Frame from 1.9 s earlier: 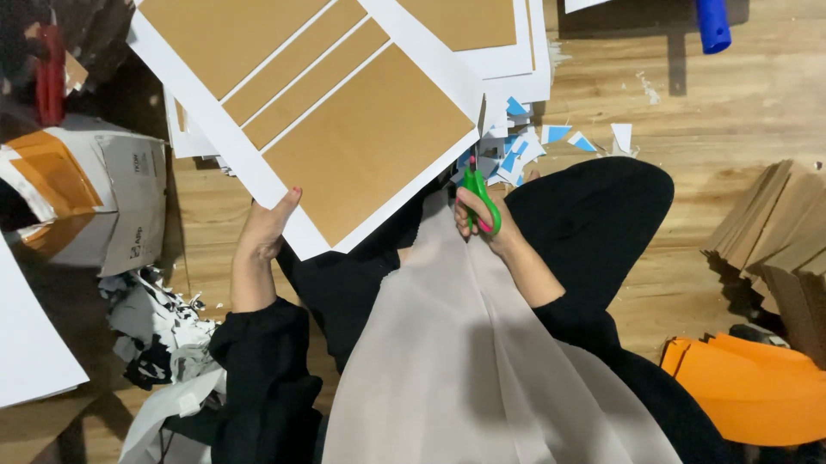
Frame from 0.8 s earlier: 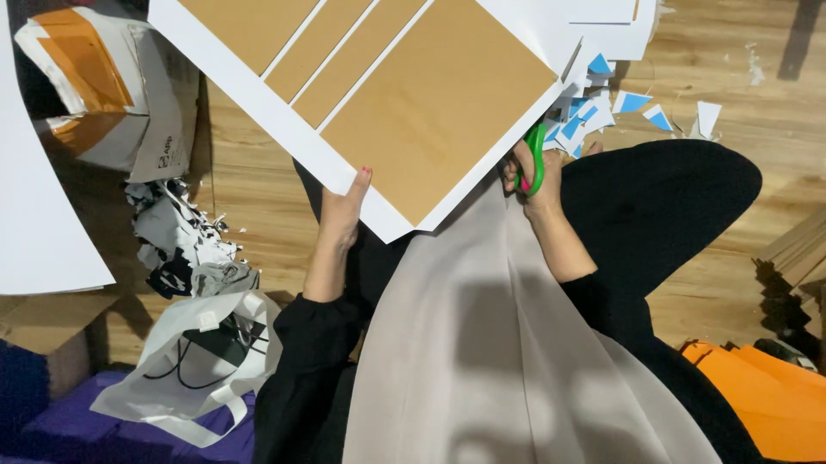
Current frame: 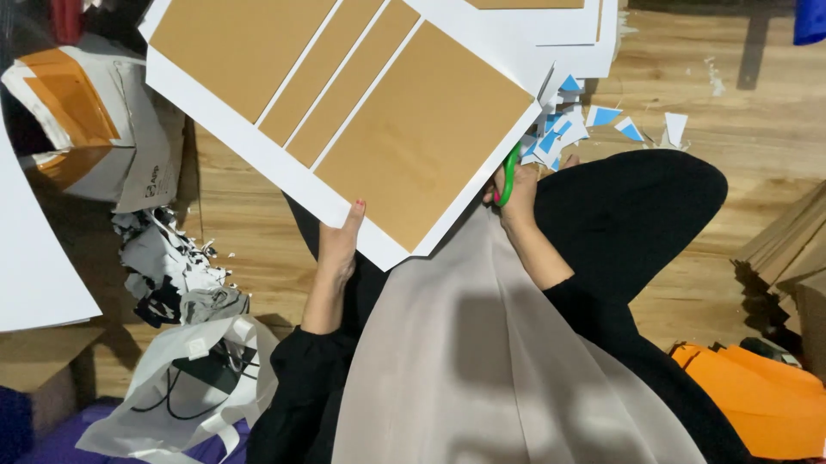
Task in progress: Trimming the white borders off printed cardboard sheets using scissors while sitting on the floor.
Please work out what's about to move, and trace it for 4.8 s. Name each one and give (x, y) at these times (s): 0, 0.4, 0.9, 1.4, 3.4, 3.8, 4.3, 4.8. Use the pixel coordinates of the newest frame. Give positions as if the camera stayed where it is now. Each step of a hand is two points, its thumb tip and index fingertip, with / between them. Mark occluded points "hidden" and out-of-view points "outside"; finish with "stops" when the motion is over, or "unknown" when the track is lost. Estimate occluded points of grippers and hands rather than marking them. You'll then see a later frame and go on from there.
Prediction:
green-handled scissors: (515, 152) (524, 149) (534, 136) (657, 72) (625, 105) stops
white-bordered brown cardboard sheet: (338, 84) (340, 83) (337, 75) (376, 33) hidden hidden hidden hidden
left hand: (366, 202)/(346, 196) (366, 205)/(346, 199) (363, 205)/(344, 200) (315, 137)/(294, 125) outside (385, 77)/(358, 15) (479, 234)/(464, 233) (499, 184)/(462, 183)
right hand: (496, 158)/(496, 181) (503, 156)/(500, 180) (507, 148)/(503, 175) (613, 85)/(627, 98) outside outside (571, 108)/(570, 103) (521, 166)/(535, 166)

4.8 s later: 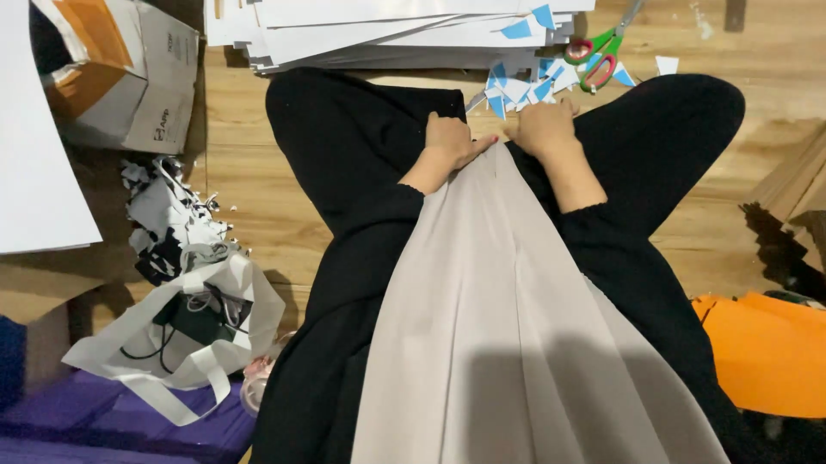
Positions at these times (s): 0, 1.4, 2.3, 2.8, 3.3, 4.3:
green-handled scissors: (610, 44) (624, 39) (571, 31) (531, 115) (510, 81) (516, 75)
white-bordered brown cardboard sheet: hidden outside (342, 34) (346, 34) stops
left hand: (495, 135)/(460, 142) outside (445, 104)/(464, 115) (506, 59)/(489, 67) (492, 54)/(488, 66) (482, 59)/(481, 66)
right hand: (515, 124)/(529, 126) (583, 72)/(596, 85) (515, 81)/(528, 87) (499, 161)/(503, 178) (491, 119)/(493, 152) (497, 114)/(502, 147)

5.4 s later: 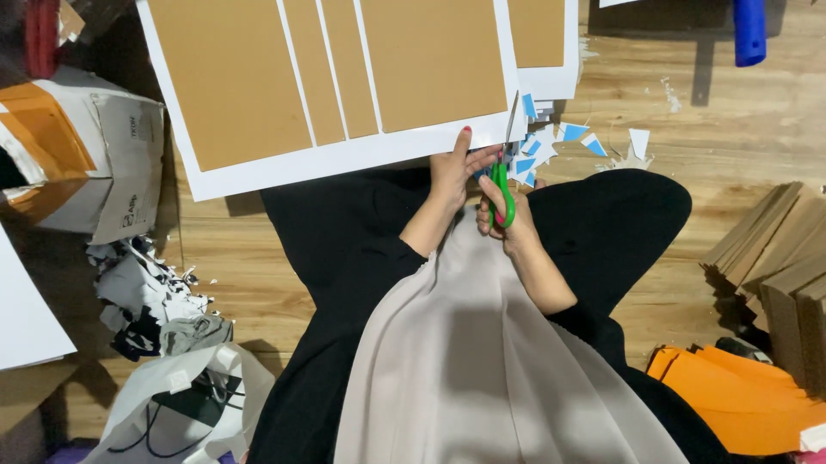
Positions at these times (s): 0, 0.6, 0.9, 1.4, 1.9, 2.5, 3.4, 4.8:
green-handled scissors: (502, 173) (500, 172) (503, 170) (503, 168) (502, 169) (503, 165) (505, 155) (508, 159)
white-bordered brown cardboard sheet: (330, 72) (326, 67) (329, 69) (329, 64) (328, 62) (330, 57) (328, 67) (334, 98)
left hand: (466, 129)/(467, 132) (466, 131)/(466, 133) (467, 132)/(468, 137) (468, 132)/(468, 137) (468, 131)/(467, 136) (357, 149)/(369, 146) (343, 155)/(345, 163) (367, 186)/(368, 191)
right hand: (483, 176)/(486, 208) (482, 177)/(486, 210) (483, 174)/(485, 205) (484, 173)/(486, 206) (482, 171)/(485, 205) (485, 167)/(486, 201) (485, 158)/(487, 190) (489, 160)/(487, 191)

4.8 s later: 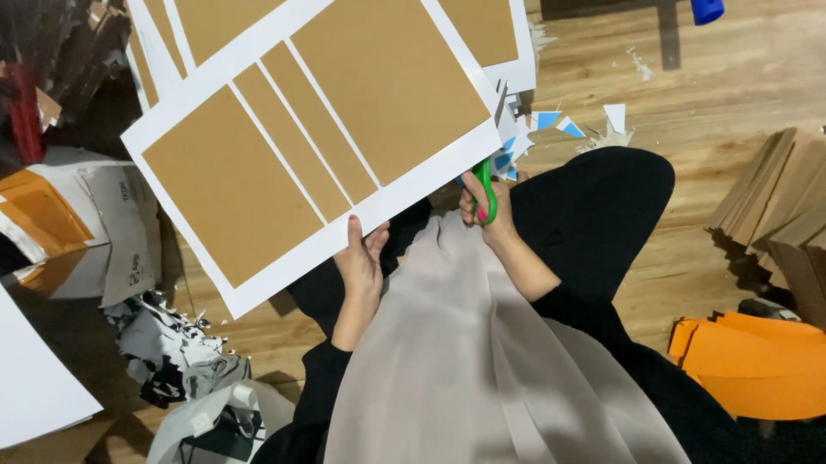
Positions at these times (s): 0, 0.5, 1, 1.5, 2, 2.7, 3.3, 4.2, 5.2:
green-handled scissors: (485, 168) (485, 171) (531, 152) (540, 155) (524, 160) (503, 156) (517, 127) (476, 177) (478, 177)
white-bordered brown cardboard sheet: (306, 134) (309, 135) (307, 135) (342, 102) (353, 76) (363, 83) (353, 100) (348, 86) (348, 84)
left hand: (350, 214)/(354, 217) (356, 216)/(361, 220) (353, 215)/(359, 216) (299, 175)/(297, 173) (372, 150)/(385, 147) (365, 165)/(366, 167) (444, 137)/(454, 140) (452, 115)/(452, 129) (455, 118)/(455, 130)
right hand: (466, 172)/(470, 201) (464, 172)/(467, 199) (514, 149)/(499, 171) (530, 146)/(509, 157) (507, 153)/(487, 160) (488, 158)/(469, 173) (488, 135)/(488, 152) (457, 191)/(463, 214) (459, 190)/(467, 218)

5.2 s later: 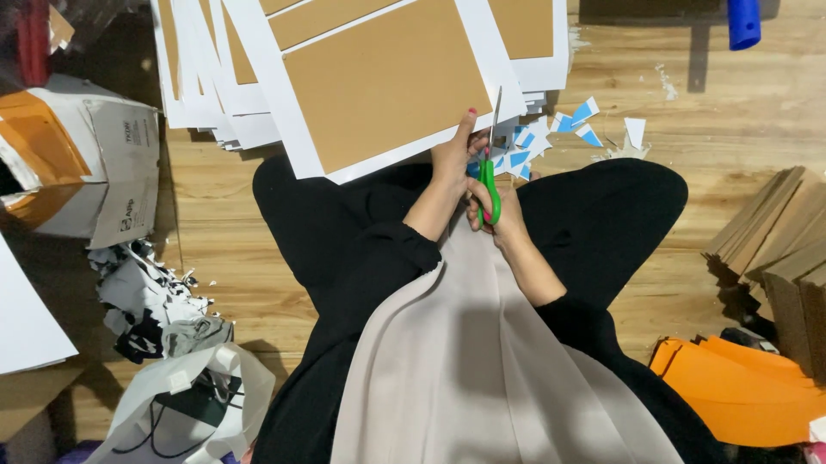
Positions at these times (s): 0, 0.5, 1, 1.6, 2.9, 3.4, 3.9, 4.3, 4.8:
green-handled scissors: (489, 168) (490, 167) (489, 166) (490, 164) (504, 157) stops
white-bordered brown cardboard sheet: (368, 58) (368, 58) (367, 56) (370, 57) outside outside outside outside outside
left hand: (473, 106)/(470, 119) (471, 108)/(471, 121) (472, 109)/(473, 124) (474, 106)/(475, 122) (288, 98)/(278, 113) (314, 112)/(296, 114) (311, 116)/(298, 116) stops
right hand: (469, 179)/(474, 208) (468, 178)/(473, 205) (469, 176)/(476, 204) (470, 174)/(474, 202) (479, 163)/(488, 194) (485, 157)/(488, 185) stops

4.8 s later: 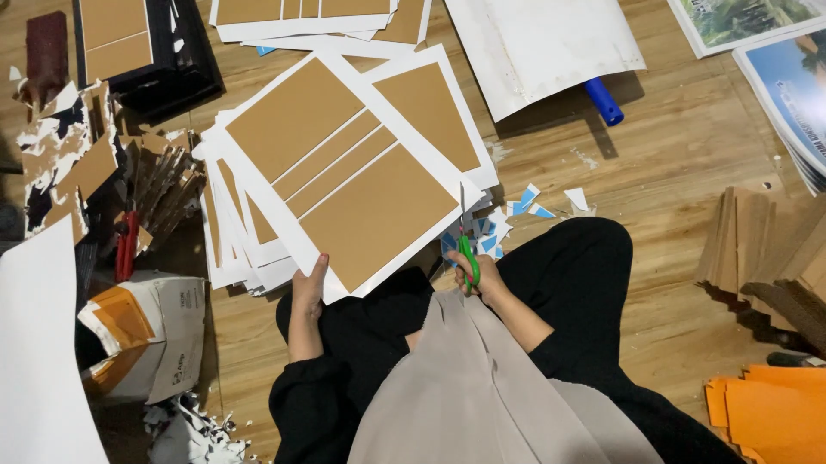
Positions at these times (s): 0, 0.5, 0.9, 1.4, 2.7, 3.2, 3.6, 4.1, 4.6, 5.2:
green-handled scissors: (465, 245) (464, 244) (463, 242) (454, 250) stops
white-bordered brown cardboard sheet: (333, 164) (331, 165) (323, 176) (319, 200) (337, 230) (333, 228) (331, 215) (323, 205) stops
left hand: (322, 257)/(316, 261) (321, 257)/(314, 262) (324, 274)/(315, 278) (327, 285)/(312, 292) (328, 290)/(316, 292) (330, 292)/(320, 295) (332, 294)/(322, 299) stops
right hand: (451, 252)/(462, 274) (450, 252)/(461, 274) (449, 252)/(460, 275) (441, 261)/(453, 282) (439, 262)/(448, 285) (438, 261)/(449, 285) (436, 259)/(447, 284) stops

